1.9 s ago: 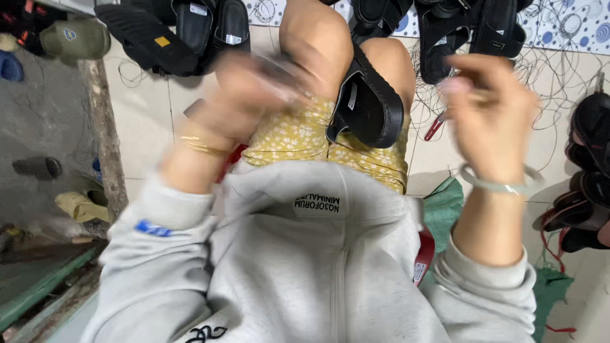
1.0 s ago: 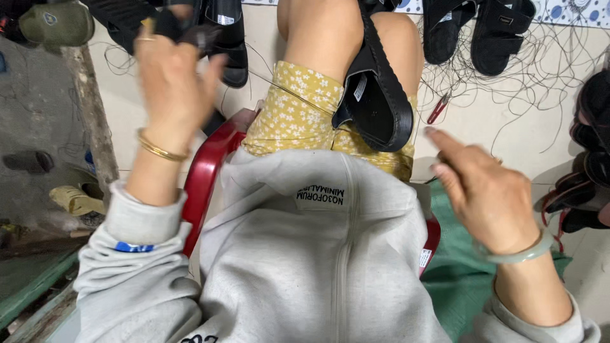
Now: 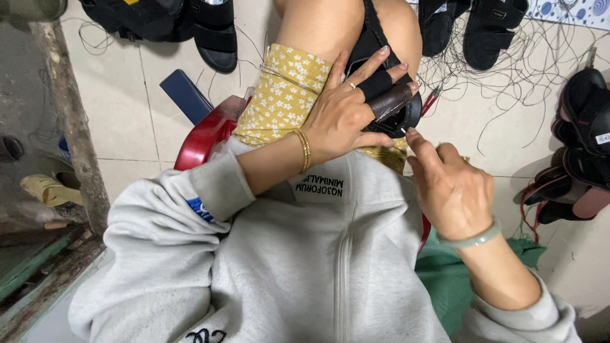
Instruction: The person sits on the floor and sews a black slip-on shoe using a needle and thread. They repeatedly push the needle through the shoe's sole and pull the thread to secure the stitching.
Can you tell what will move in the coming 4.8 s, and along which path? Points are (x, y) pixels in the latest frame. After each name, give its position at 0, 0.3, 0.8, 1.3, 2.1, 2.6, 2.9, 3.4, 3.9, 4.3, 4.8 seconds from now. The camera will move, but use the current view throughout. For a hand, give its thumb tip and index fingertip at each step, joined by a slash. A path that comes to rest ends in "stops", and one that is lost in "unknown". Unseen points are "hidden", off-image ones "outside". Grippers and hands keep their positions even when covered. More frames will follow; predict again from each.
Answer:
black slip-on sandal: (381, 71) (378, 77) (377, 74) (380, 73) (377, 85) (375, 88) (376, 80) (376, 80) (376, 80) (376, 80) (378, 76)
wooden-handled sewing awl: (424, 148) (417, 158) (415, 156) (448, 165) (428, 172) (416, 178) (414, 194) (451, 150) (481, 179) (469, 167) (434, 153)
black sewing thread: (291, 80) (289, 88) (275, 94) (285, 103) (301, 97) (359, 106) (336, 148) (333, 87) (330, 26) (306, 52) (279, 81)
left hand: (391, 150)/(415, 87) (383, 157)/(393, 113) (374, 135)/(372, 121) (390, 139)/(362, 134) (368, 152)/(337, 141) (370, 137)/(335, 142) (391, 223)/(355, 207) (337, 94)/(350, 90) (381, 14)/outside (227, 27)/(242, 28) (376, 139)/(349, 107)
right hand: (412, 161)/(415, 134) (404, 164)/(414, 147) (402, 158)/(406, 131) (471, 202)/(451, 158) (443, 146)/(431, 154) (434, 147)/(433, 165) (408, 184)/(392, 158) (446, 144)/(450, 109) (498, 157)/(487, 170) (453, 169)/(450, 135) (427, 167)/(413, 128)

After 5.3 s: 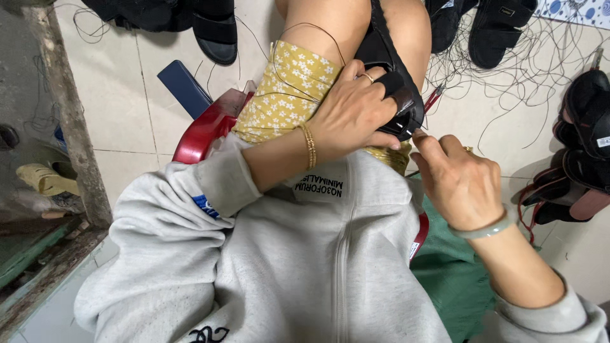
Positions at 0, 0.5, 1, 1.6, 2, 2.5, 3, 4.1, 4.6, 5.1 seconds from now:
black slip-on sandal: (389, 67) (386, 91) (386, 91) (393, 87) (392, 88) (392, 88) (392, 88) (392, 88) (399, 87) (420, 34)
wooden-handled sewing awl: (423, 145) (411, 166) (410, 165) (465, 183) (455, 216) (424, 177) (428, 192) (491, 186) (423, 83) (426, 121)
black sewing thread: (291, 86) (290, 113) (377, 182) (290, 119) (294, 105) (300, 85) (307, 85) hidden (290, 86) hidden
left hand: (398, 150)/(379, 109) (71, 3)/outside (369, 194)/(384, 169) (387, 152)/(366, 139) (350, 91)/(324, 90) (360, 150)/(334, 152) (403, 192)/(388, 191) outside/(357, 6) outside (387, 184)/(362, 143)
right hand: (412, 157)/(422, 138) (406, 173)/(416, 170) (409, 170)/(408, 136) (474, 200)/(429, 157) (428, 224)/(444, 149) (433, 152)/(422, 159) (423, 175)/(423, 156) (512, 166)/(492, 178) (392, 91)/(418, 45) (403, 107)/(439, 59)

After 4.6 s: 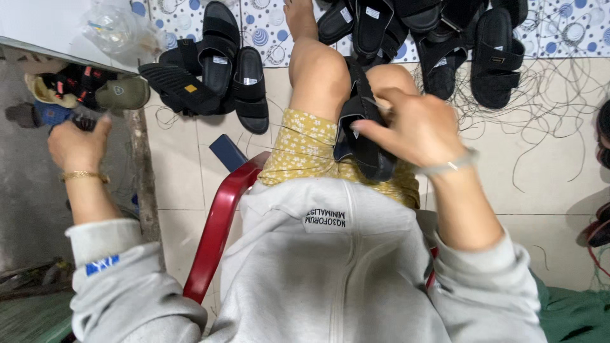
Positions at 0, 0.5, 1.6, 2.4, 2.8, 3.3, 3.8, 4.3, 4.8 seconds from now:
black slip-on sandal: (362, 119) (362, 81) (354, 103) (361, 98) (365, 90) (359, 100) (363, 104) stops
wooden-handled sewing awl: (389, 116) (397, 144) (401, 176) (412, 175) (396, 156) (389, 164) (405, 179) (413, 223) (404, 173)
black sewing thread: (305, 139) hidden (286, 134) (286, 134) (286, 134) (296, 131) (297, 136) (291, 134) (327, 119)
left hand: (112, 111)/(92, 123) (369, 197)/(347, 167) (359, 175)/(337, 154) (371, 166)/(356, 140) (382, 163)/(369, 136) (351, 180)/(345, 176) (356, 170)/(350, 152) (343, 150)/(334, 153) (341, 163)/(324, 167)
right hand: (363, 124)/(381, 91) (378, 136)/(393, 97) (391, 191)/(380, 161) (414, 186)/(388, 153) (395, 168)/(396, 150) (386, 173)/(393, 162) (402, 180)/(388, 152) (403, 237)/(417, 164) (378, 164)/(378, 166)

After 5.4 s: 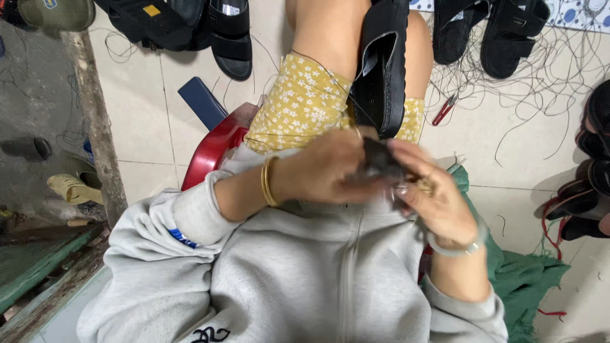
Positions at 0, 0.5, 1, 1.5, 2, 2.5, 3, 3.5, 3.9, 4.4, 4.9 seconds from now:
black slip-on sandal: (381, 69) (381, 69) (381, 69) (381, 69) (388, 66) (390, 60) (386, 65) (378, 73) (383, 68) (388, 62) (382, 68)
wooden-handled sewing awl: (424, 185) (420, 157) (459, 175) (427, 161) (423, 155) (407, 145) (408, 143) (463, 167) (419, 156) (404, 141) (406, 143)
black sewing thread: (338, 84) (324, 89) (313, 92) (305, 95) (295, 92) (295, 92) (296, 93) (327, 116) (291, 83) (291, 83) (287, 84)
left hand: (385, 179)/(377, 163) (351, 56)/(356, 69) (313, 22)/(311, 39) (155, 27)/(127, 24) (384, 152)/(360, 112) (386, 149)/(369, 112) (371, 129)/(363, 123) (313, 85)/(303, 85) (375, 153)/(357, 110) (384, 146)/(367, 108) (369, 145)/(365, 139)
right hand: (406, 182)/(395, 156) (411, 146)/(419, 129) (463, 143)/(458, 158) (417, 167)/(407, 132) (419, 164)/(404, 131) (401, 156)/(410, 142) (396, 149)/(398, 125) (444, 176)/(446, 141) (406, 168)/(397, 135) (401, 152)/(407, 133) (400, 150)/(404, 130)

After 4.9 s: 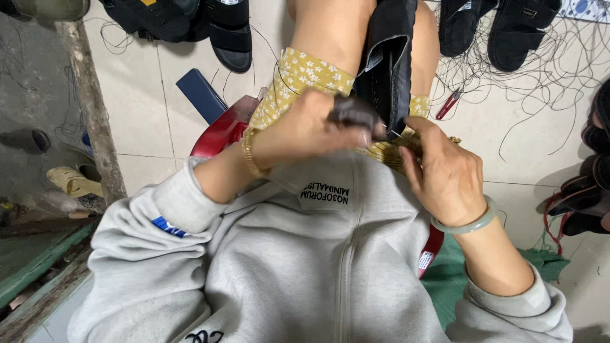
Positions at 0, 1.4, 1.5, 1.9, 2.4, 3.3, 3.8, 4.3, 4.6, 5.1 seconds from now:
black slip-on sandal: (386, 62) (386, 62) (386, 62) (386, 62) (386, 62) (402, 62) (407, 59) (394, 68) (398, 64) (402, 56)
wooden-handled sewing awl: (410, 142) (412, 176) (419, 188) (580, 131) (453, 181) (424, 105) (431, 90) (421, 159) (419, 156) (398, 140)
black sewing thread: (286, 81) (340, 80) (335, 71) hidden hidden (308, 104) (324, 115) (301, 105) (286, 99) (286, 99)
left hand: (371, 147)/(368, 140) (369, 162)/(353, 163) (397, 184)/(386, 180) (309, 167)/(311, 169) outside (137, 33)/(93, 23) (291, 117)/(271, 125) (360, 145)/(347, 112) (375, 146)/(365, 109) (386, 145)/(363, 105)
right hand: (404, 150)/(407, 129) (406, 152)/(393, 146) (406, 178)/(381, 151) (547, 117)/(553, 103) (472, 143)/(466, 164) (404, 98)/(442, 46) (407, 86)/(444, 47) (414, 166)/(404, 133) (412, 167)/(401, 132) (396, 147)/(404, 129)

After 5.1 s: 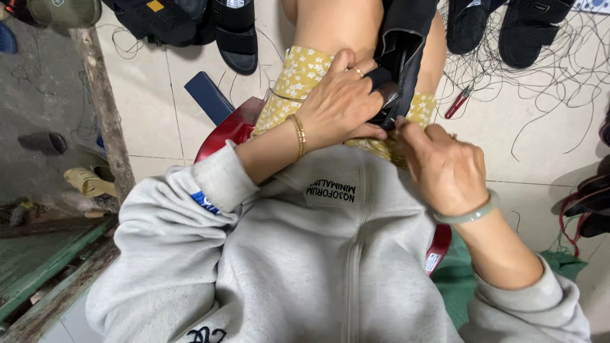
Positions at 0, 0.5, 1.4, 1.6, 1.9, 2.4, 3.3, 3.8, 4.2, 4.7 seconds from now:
black slip-on sandal: (402, 52) (394, 60) (391, 62) (386, 65) (393, 59) (396, 59) (392, 60) stops
wooden-handled sewing awl: (400, 138) (400, 141) (434, 213) (460, 187) (432, 158) (409, 158) (607, 143) (440, 162) (500, 141) (419, 151)
black sewing thread: (286, 97) (320, 117) (384, 155) (325, 85) (319, 71) (323, 70) (337, 128) (327, 113) (321, 103) (313, 91)
left hand: (388, 143)/(364, 103) (374, 173)/(361, 167) (350, 122)/(335, 126) (291, 58)/(267, 67) (387, 140)/(357, 124) (387, 144)/(357, 126) (333, 149)/(297, 142) unknown
right hand: (398, 145)/(406, 127) (397, 151)/(407, 133) (415, 228)/(433, 146) (435, 182)/(430, 152) (415, 141)/(415, 151) (425, 121)/(417, 140) (579, 120)/(597, 103) (460, 133)/(451, 154) (465, 130)/(470, 131) (408, 156)/(396, 125)

